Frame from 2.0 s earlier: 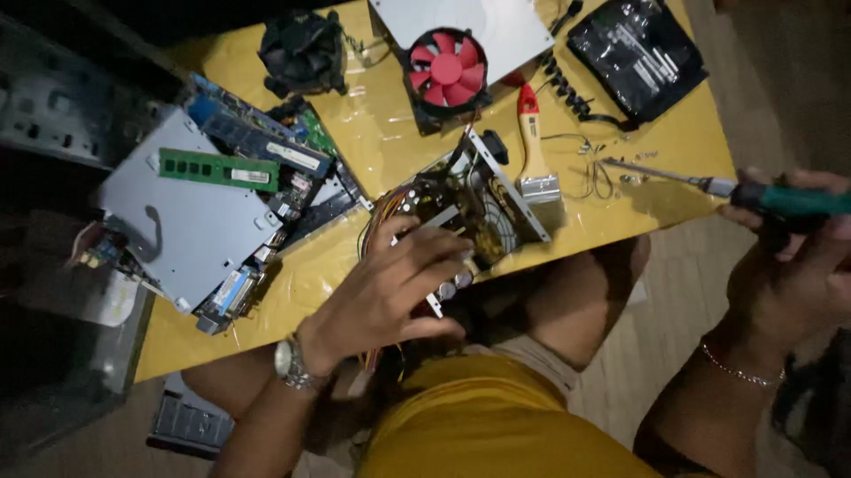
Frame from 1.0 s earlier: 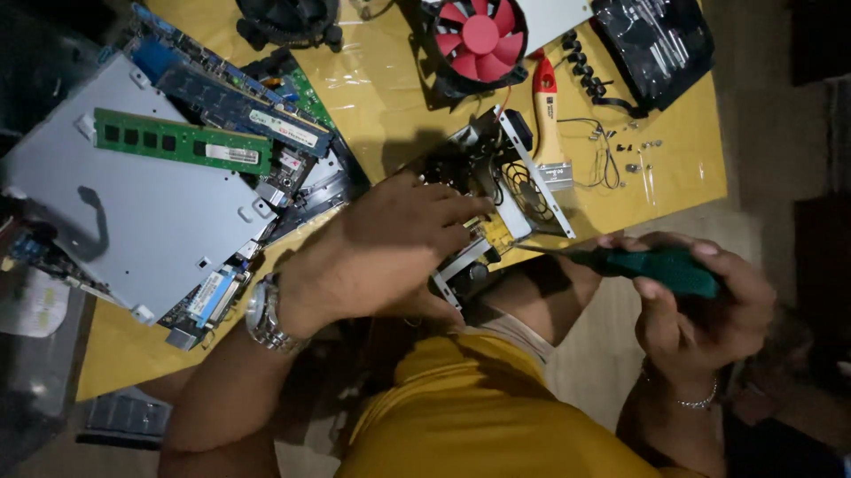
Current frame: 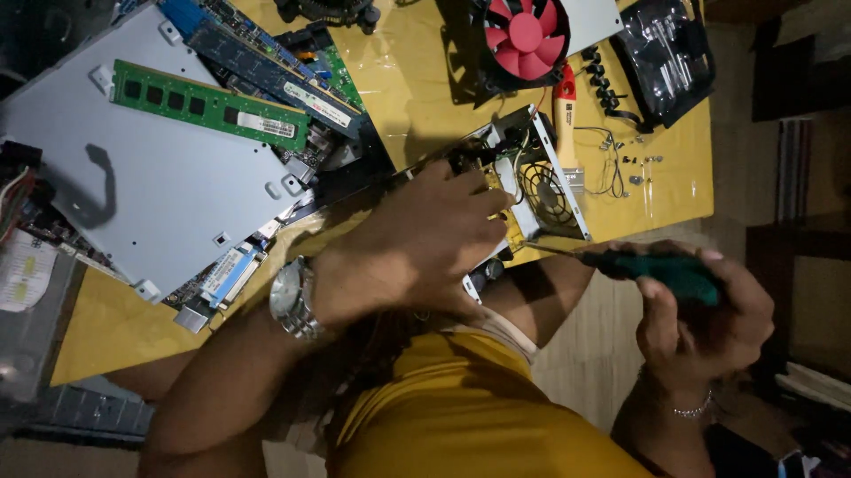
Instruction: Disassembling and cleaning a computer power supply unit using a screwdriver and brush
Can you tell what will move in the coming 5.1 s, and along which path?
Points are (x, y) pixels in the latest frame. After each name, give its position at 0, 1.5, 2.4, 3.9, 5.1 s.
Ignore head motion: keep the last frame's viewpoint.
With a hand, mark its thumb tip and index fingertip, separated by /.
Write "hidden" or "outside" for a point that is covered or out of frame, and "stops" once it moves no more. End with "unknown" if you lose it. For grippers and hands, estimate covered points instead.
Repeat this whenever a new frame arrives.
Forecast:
green-handled screwdriver: (628, 266) (651, 244) (668, 241) (662, 257) (678, 227)
left hand: (503, 322)/(488, 240) (623, 276)/(632, 246) (636, 272)/(631, 233) (620, 263)/(630, 246) (654, 247)/(670, 213)
right hand: (656, 273)/(713, 254) (691, 263)/(734, 235) (701, 247)/(748, 236) (713, 306)/(750, 256) (690, 256)/(738, 249)

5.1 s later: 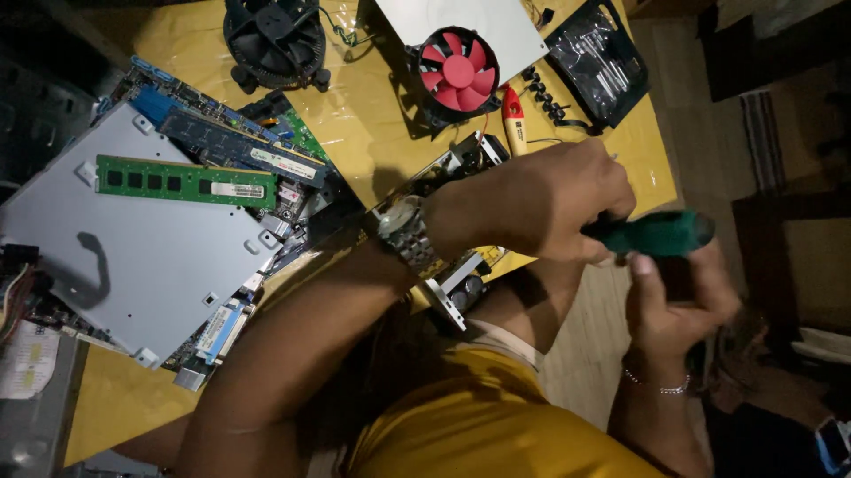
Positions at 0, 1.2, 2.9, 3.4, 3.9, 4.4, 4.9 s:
green-handled screwdriver: (617, 235) (522, 199) (547, 332) (648, 255) (572, 281) (550, 256) (645, 229)
open power supply unit with wires: (459, 239) (459, 239) (414, 233) (412, 262) (405, 262) (394, 261) (389, 270)
left hand: (596, 259)/(601, 227) (593, 202)/(580, 148) (463, 342)/(436, 272) (416, 358)/(425, 296) (384, 337)/(413, 277) (506, 319)/(507, 275) (548, 359)/(515, 260)
right hand: (640, 257)/(678, 244) (615, 190)/(619, 175) (540, 337)/(613, 300) (666, 239)/(693, 198) (553, 288)/(570, 242) (543, 275)/(560, 223) (671, 235)/(660, 196)

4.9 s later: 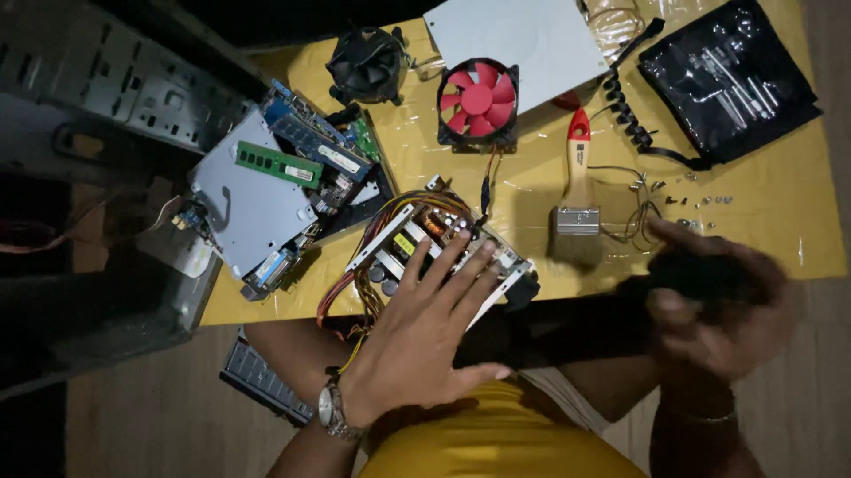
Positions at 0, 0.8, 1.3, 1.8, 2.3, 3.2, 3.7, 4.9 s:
green-handled screwdriver: (678, 276) (569, 228) (533, 252) (512, 249) (545, 224) (523, 239) stops
open power supply unit with wires: (441, 263) (440, 256) (433, 263) (425, 262) (426, 261) (457, 271) (457, 272) (428, 291)
left hand: (510, 367)/(501, 268) (497, 348)/(490, 265) (490, 352)/(486, 266) (492, 352)/(486, 263) (489, 349)/(480, 266) (530, 360)/(506, 272) (534, 364)/(508, 275) (537, 257)/(536, 218)
right hand: (717, 292)/(701, 240) (585, 252)/(616, 210) (519, 276)/(561, 229) (518, 267)/(536, 231) (518, 225)/(545, 193) (544, 240)/(548, 195) (552, 239)/(559, 192) (541, 239)/(551, 195)

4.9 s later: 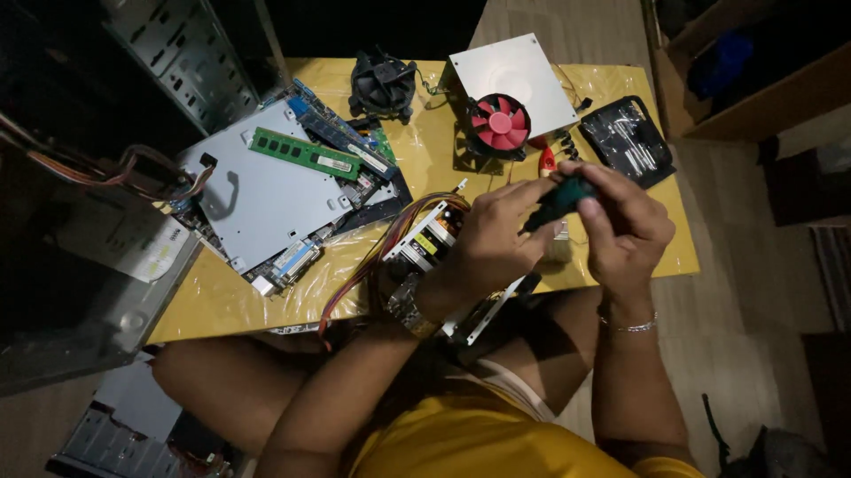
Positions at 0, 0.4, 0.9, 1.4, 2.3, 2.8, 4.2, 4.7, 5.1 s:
green-handled screwdriver: (548, 210) (552, 211) (549, 213) (545, 205) (539, 201) (541, 139) (623, 244) (647, 201) (610, 204)
open power supply unit with wires: (452, 266) (452, 266) (452, 266) (452, 266) (452, 266) (452, 266) (452, 266) (449, 245) (455, 249)
left hand: (555, 224)/(560, 190) (557, 235)/(564, 196) (552, 240)/(562, 207) (549, 228)/(548, 197) (546, 228)/(548, 194) (555, 171)/(549, 144) (584, 267)/(595, 212) (476, 312)/(487, 277) (497, 269)/(472, 220)
right hand: (574, 198)/(580, 168) (567, 214)/(583, 175) (579, 219)/(589, 188) (578, 204)/(585, 171) (569, 196)/(582, 159) (540, 228)/(540, 203) (613, 252)/(632, 219) (650, 214)/(713, 182) (602, 258)/(657, 181)

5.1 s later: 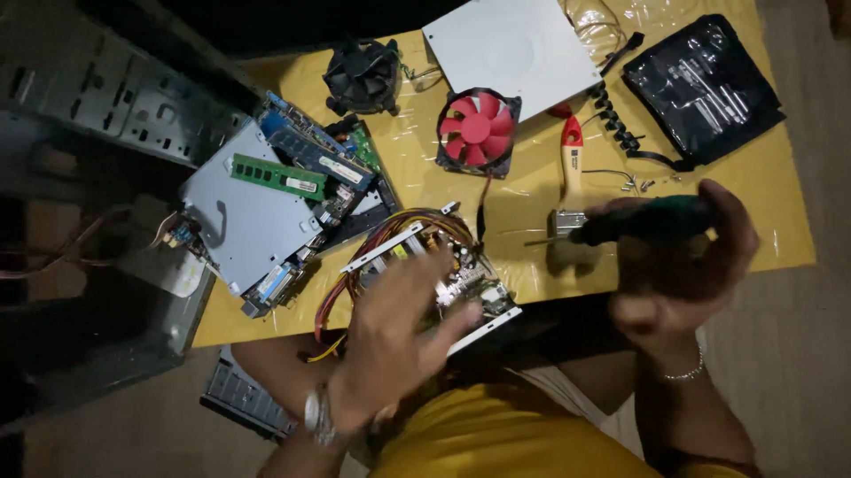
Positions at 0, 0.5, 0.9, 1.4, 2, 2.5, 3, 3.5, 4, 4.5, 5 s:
green-handled screwdriver: (625, 223) (613, 245) (590, 233) (521, 174) (519, 214) (499, 196) (507, 200) (494, 197) (484, 201) (478, 205) (476, 205)
red-bladed cooling fan: (476, 130) (466, 127) (410, 270) (401, 275) (406, 273) (412, 275) stops
left hand: (480, 306)/(451, 250) (514, 163)/(451, 62) (453, 283)/(383, 218) (421, 299)/(411, 218) (427, 297)/(422, 196) (433, 302)/(434, 208) (426, 306)/(431, 206) (423, 304)/(431, 219) stops
right hand: (609, 296)/(700, 188) (612, 258)/(675, 217) (590, 262)/(652, 207) (511, 194)/(553, 137) (525, 237)/(568, 200) (504, 216)/(546, 178) (519, 224)/(553, 177) (495, 223)/(528, 169) (487, 231)/(513, 172) (481, 235)/(503, 177) (476, 229)/(502, 174)

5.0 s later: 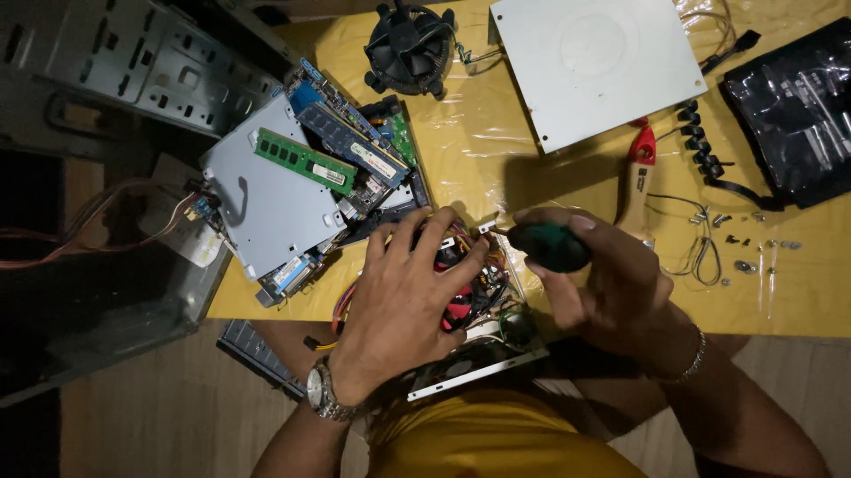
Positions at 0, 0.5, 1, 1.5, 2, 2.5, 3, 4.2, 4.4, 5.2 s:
green-handled screwdriver: (543, 244) (515, 238) (498, 234) (490, 230) (489, 250) (519, 261) (523, 262) (519, 264) (514, 264) (533, 257)
left hand: (458, 323)/(480, 241) (458, 323)/(483, 239) (456, 323)/(480, 247) (460, 324)/(484, 250) (460, 331)/(484, 259) (461, 330)/(492, 253) (461, 328)/(492, 249) (460, 325)/(501, 259) stops
right hand: (536, 262)/(586, 224) (512, 267)/(536, 219) (509, 255)/(483, 200) (484, 249)/(473, 209) (497, 254)/(483, 236) (513, 280)/(499, 240) (518, 270)/(507, 248) (493, 289)/(503, 252) (488, 297)/(491, 246) (522, 272)/(513, 247)

